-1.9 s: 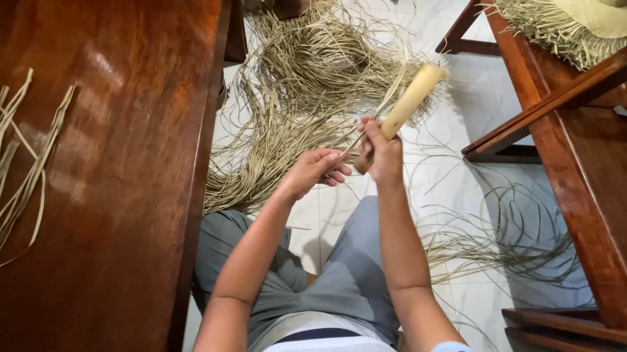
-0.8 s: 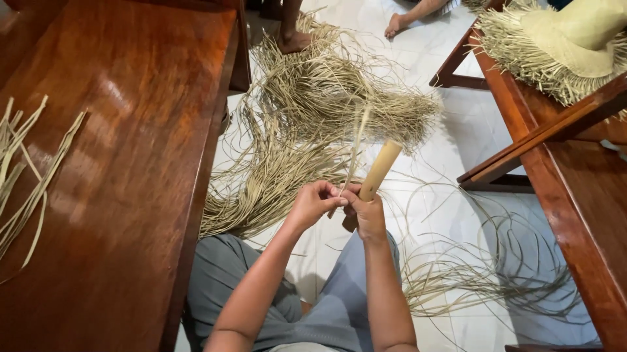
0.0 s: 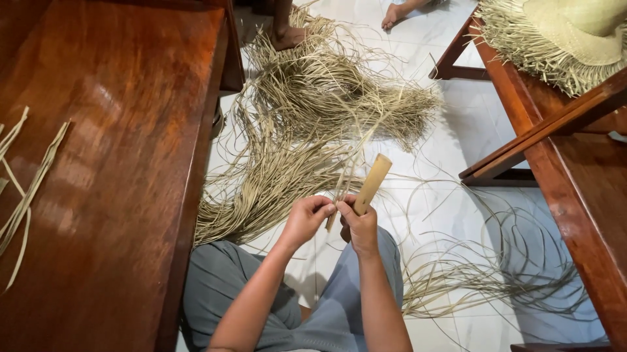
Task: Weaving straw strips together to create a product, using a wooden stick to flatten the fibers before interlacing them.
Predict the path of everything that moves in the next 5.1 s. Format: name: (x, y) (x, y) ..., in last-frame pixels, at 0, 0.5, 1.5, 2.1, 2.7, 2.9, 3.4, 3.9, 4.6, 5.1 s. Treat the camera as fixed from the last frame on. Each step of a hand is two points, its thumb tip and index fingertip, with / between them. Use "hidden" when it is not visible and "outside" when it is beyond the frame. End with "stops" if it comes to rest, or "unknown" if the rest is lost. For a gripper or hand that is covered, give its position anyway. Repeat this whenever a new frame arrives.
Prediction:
flat bamboo stick: (366, 196) (350, 195) (335, 189) (386, 158) (477, 121) (514, 133) (323, 143) (312, 154) (330, 156) (392, 167)
small bunch of straw strips: (342, 181) (325, 190) (317, 206) (313, 194) (302, 105) (304, 115) (307, 121) (300, 124) (308, 157) (259, 195)
left hand: (334, 210)/(334, 208) (312, 197)/(317, 200) (321, 213)/(323, 219) (239, 219)/(249, 238) (289, 137)/(295, 146) (287, 143)/(293, 141) (307, 167)/(306, 173) (319, 184)/(313, 184) (312, 192)/(317, 198) (166, 224)/(181, 230)
right hand: (338, 204)/(341, 200) (337, 206)/(343, 214) (315, 194)/(331, 204) (371, 159)/(383, 172) (449, 100)/(455, 90) (500, 105)/(507, 107) (304, 145)/(319, 155) (302, 160)/(321, 173) (311, 158)/(328, 174) (382, 165)/(388, 181)

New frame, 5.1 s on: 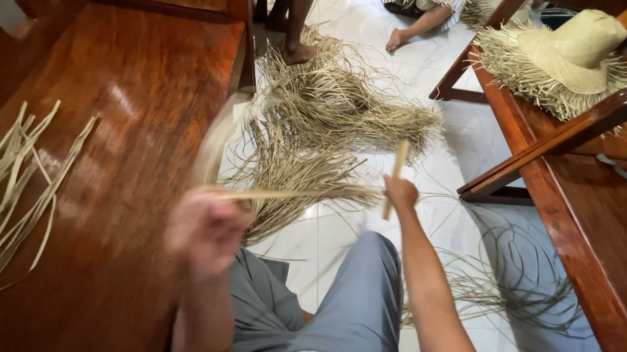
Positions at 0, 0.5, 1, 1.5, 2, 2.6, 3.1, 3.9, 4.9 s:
flat bamboo stick: (395, 180) (431, 172) (341, 186) (389, 164) (442, 199) (375, 216) (406, 164) (352, 193) (444, 205)
small bunch of straw strips: (274, 195) (312, 159) (325, 191) (348, 198) (233, 178) (348, 216) (340, 196) (336, 195) (273, 163)
left hand: (211, 201)/(224, 207) (284, 190)/(293, 188) (328, 204)/(322, 211) (327, 209)/(335, 227) (152, 170)/(168, 188) (347, 213)/(350, 221) (311, 211)/(317, 224) (330, 209)/(326, 215) (240, 181)/(248, 188)
right hand: (385, 178)/(390, 193) (409, 174)/(416, 170) (326, 187)/(343, 202) (371, 165)/(375, 183) (433, 195)/(439, 204) (350, 203)/(348, 211) (391, 161)/(390, 177) (332, 197)/(337, 197) (437, 197)/(436, 212)

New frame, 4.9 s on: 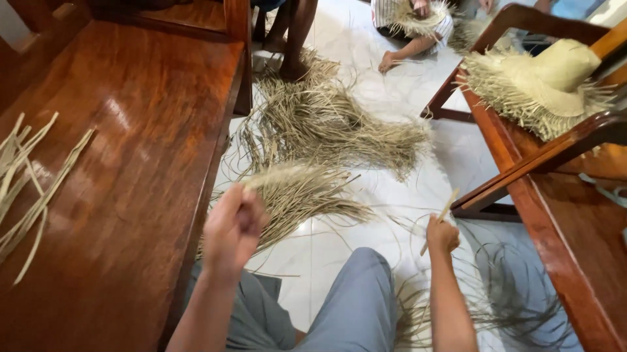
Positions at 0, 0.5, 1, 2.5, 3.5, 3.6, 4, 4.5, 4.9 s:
flat bamboo stick: (440, 221) (383, 239) (406, 192) (400, 197) (371, 239) (372, 233) (404, 188) (430, 214) (342, 216)
small bunch of straw strips: (279, 176) (349, 233) (342, 220) (344, 238) (342, 239) (343, 237) (361, 229) (347, 217) (334, 233)
left hand: (247, 192)/(254, 200) (345, 232)/(347, 243) (305, 233)/(313, 245) (307, 254)/(313, 273) (337, 239)/(341, 251) (337, 236)/(341, 250) (339, 250)/(342, 267) (322, 238)/(329, 245) (330, 243)/(326, 243)
right hand: (433, 213)/(432, 227) (355, 224)/(347, 230) (397, 187)/(389, 200) (393, 193)/(392, 210) (343, 231)/(337, 234) (347, 224)/(340, 231) (392, 185)/(386, 198) (418, 208)/(418, 216) (331, 221)/(338, 235)

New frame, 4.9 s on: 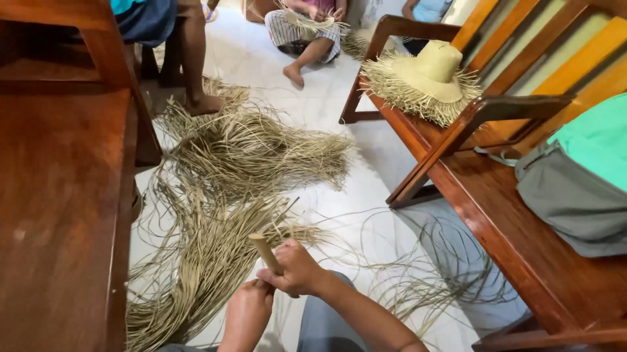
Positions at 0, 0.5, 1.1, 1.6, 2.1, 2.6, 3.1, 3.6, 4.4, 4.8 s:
flat bamboo stick: (271, 261) (287, 223) (350, 218) (276, 253) (284, 257) (299, 249) (310, 240) (294, 286) (295, 251) (273, 267)
small bunch of straw strips: (270, 279) (279, 263) (242, 258) (214, 246) (250, 258) (253, 242) (252, 258) (258, 266) (268, 261) (268, 283)
left hand: (271, 288)/(267, 289) (274, 285)/(276, 299) (139, 301)/(144, 325) (226, 259)/(244, 269) (273, 276)/(285, 280) (234, 266)/(247, 267) (237, 277)/(247, 276) (242, 278)/(252, 278) (260, 288)/(265, 291) (269, 291)/(267, 292)
right hand: (260, 272)/(272, 282) (278, 226)/(286, 242) (340, 217)/(350, 229) (277, 262)/(296, 269) (277, 269)/(301, 275) (296, 260)/(314, 265) (316, 251)/(321, 245) (310, 299)/(325, 304) (292, 259)/(308, 268) (272, 273)/(283, 282)

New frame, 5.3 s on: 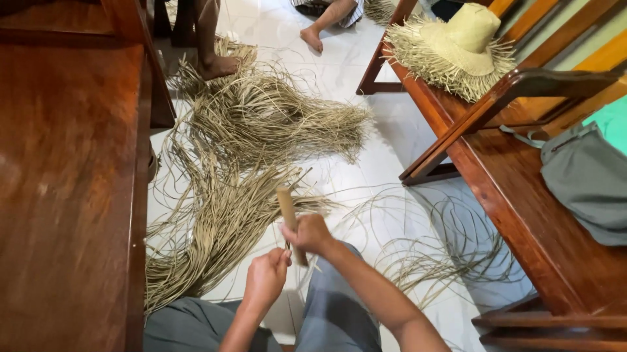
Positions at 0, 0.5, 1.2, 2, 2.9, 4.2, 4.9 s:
flat bamboo stick: (291, 225) (356, 171) (324, 258) (367, 191) (280, 233) (363, 160) (276, 202)
small bunch of straw strips: (287, 244) (290, 251) (297, 253) (256, 249) (262, 240) (201, 179) (203, 210)
left hand: (287, 256)/(285, 265) (243, 305)/(257, 320) (293, 250)/(296, 261) (185, 305)/(194, 319) (275, 251)/(273, 256) (97, 248)/(117, 252) (284, 226)/(282, 230)
right hand: (284, 227)/(295, 236) (350, 170)/(353, 182) (299, 250)/(290, 246) (360, 183)/(360, 196) (267, 239)/(287, 243) (353, 160)/(365, 171) (268, 212)/(291, 216)

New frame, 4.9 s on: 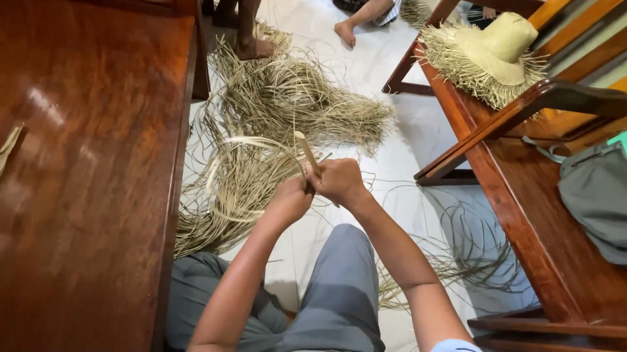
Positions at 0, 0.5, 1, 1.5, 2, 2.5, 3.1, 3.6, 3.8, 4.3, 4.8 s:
flat bamboo stick: (312, 164) (329, 163) (386, 181) (403, 171) (352, 213) (413, 160) (413, 173) (315, 204) (335, 201) (309, 214) (324, 198)
small bunch of straw strips: (245, 161) (289, 191) (269, 207) (243, 175) (307, 202) (288, 207) (241, 174) (296, 214) (269, 192) (290, 199) (298, 202)
left hand: (314, 190)/(310, 195) (306, 200)/(314, 213) (243, 212)/(248, 226) (265, 187)/(280, 181) (319, 203)/(328, 217) (287, 209)/(293, 222) (251, 197)/(257, 196) (303, 231)/(296, 241) (278, 206)/(288, 211) (312, 234)/(304, 245) (310, 223)/(311, 237)
right hand: (306, 171)/(323, 180) (319, 164)/(334, 177) (380, 177)/(384, 189) (391, 172)/(392, 174) (325, 199)/(321, 201) (405, 151)/(396, 160) (398, 177)/(399, 178) (305, 208)/(311, 208) (319, 203)/(316, 203) (298, 214)/(316, 229) (316, 194)/(325, 210)

